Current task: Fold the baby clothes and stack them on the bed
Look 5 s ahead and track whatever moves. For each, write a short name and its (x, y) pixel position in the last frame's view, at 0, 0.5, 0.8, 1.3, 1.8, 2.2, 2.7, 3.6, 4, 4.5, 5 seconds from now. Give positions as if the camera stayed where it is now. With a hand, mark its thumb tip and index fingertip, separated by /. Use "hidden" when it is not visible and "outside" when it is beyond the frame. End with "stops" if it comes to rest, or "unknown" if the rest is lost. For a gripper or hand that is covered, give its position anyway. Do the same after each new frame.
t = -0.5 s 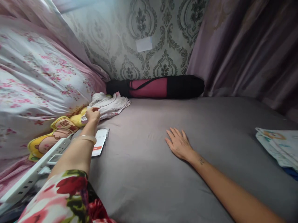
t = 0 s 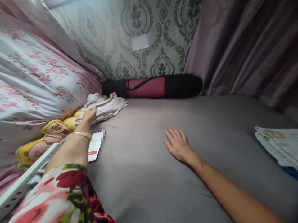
pale pink long-sleeved baby shirt: (103, 105) (110, 100) (142, 103) (184, 131) (198, 119) (203, 118) (189, 135) (183, 138) (185, 138) (187, 139) (184, 129)
left hand: (97, 107)/(98, 111) (109, 88)/(107, 84) (137, 88)/(138, 82) (202, 114)/(204, 111) (191, 139)/(188, 129) (173, 116)/(175, 109) (173, 130)/(173, 127) (167, 130)/(169, 133) (174, 134)/(174, 130) (175, 132)/(174, 131) (156, 113)/(158, 114)

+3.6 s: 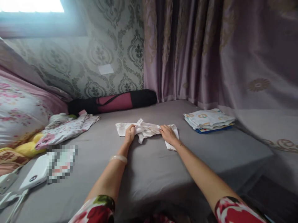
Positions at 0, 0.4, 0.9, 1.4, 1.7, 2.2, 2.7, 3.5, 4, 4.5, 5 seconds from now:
pale pink long-sleeved baby shirt: (147, 130) (148, 129) (149, 129) (141, 119) (133, 111) (133, 101) (136, 101) (133, 124) (146, 148) (143, 135) (143, 138)
left hand: (134, 126)/(137, 128) (139, 128)/(139, 125) (139, 126)/(140, 127) (121, 112)/(123, 114) (108, 97)/(109, 97) (111, 84)/(112, 86) (115, 86)/(115, 87) (95, 92)/(94, 90) (126, 123)/(127, 124) (126, 116)/(126, 117) (130, 116)/(129, 119)
right hand: (160, 130)/(159, 129) (160, 130)/(159, 129) (163, 131)/(159, 127) (155, 111)/(153, 111) (149, 96)/(150, 97) (151, 81)/(151, 81) (151, 81)/(153, 82) (153, 84)/(153, 86) (152, 120)/(152, 121) (148, 114)/(149, 115) (145, 114)/(146, 115)

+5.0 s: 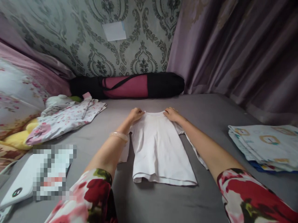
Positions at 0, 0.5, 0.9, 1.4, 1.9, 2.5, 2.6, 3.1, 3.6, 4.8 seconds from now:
left hand: (144, 112)/(142, 114) (143, 113)/(141, 112) (154, 126)/(153, 122) (185, 171)/(182, 164) (186, 171)/(185, 165) (192, 176)/(188, 176) (192, 176)/(188, 176) (191, 176)/(187, 177) (191, 177)/(187, 178) (126, 146)/(115, 140)
right hand: (164, 112)/(164, 112) (166, 111)/(165, 109) (198, 138)/(205, 144) (207, 141)/(208, 142) (219, 132)/(214, 128) (181, 123)/(181, 118) (173, 122)/(175, 116) (182, 125)/(187, 120) (209, 134)/(213, 129) (166, 154)/(164, 141)

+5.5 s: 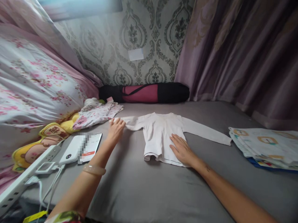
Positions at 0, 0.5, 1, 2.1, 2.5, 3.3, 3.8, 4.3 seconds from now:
left hand: (120, 130)/(126, 127) (115, 128)/(115, 126) (110, 123)/(112, 121) (143, 159)/(139, 159) (149, 156)/(145, 158) (140, 150)/(144, 140) (136, 145)/(138, 142) (132, 154)/(138, 158)
right hand: (171, 146)/(169, 139) (157, 123)/(154, 127) (136, 120)/(140, 117) (185, 139)/(183, 141) (187, 169)/(183, 153) (191, 159)/(183, 155) (201, 154)/(188, 151) (199, 162)/(190, 164)

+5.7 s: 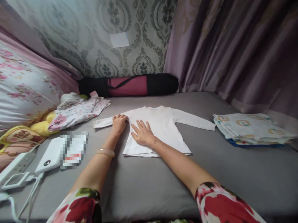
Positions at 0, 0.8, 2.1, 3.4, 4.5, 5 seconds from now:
left hand: (125, 120)/(129, 120) (150, 127)/(146, 122) (163, 132)/(164, 133) (182, 137)/(178, 128) (191, 149)/(179, 129) (189, 151)/(181, 130)
right hand: (131, 133)/(132, 124) (158, 124)/(158, 118) unknown

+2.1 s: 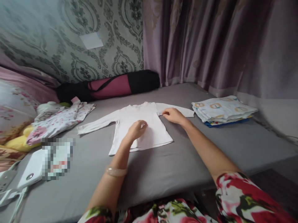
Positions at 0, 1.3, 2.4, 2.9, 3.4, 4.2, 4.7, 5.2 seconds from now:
left hand: (146, 125)/(148, 126) (164, 127)/(161, 120) (172, 136)/(162, 121) (171, 138)/(164, 121) (175, 146)/(165, 129) (144, 139)/(146, 139) (148, 134)/(144, 126) (145, 153)/(145, 139)

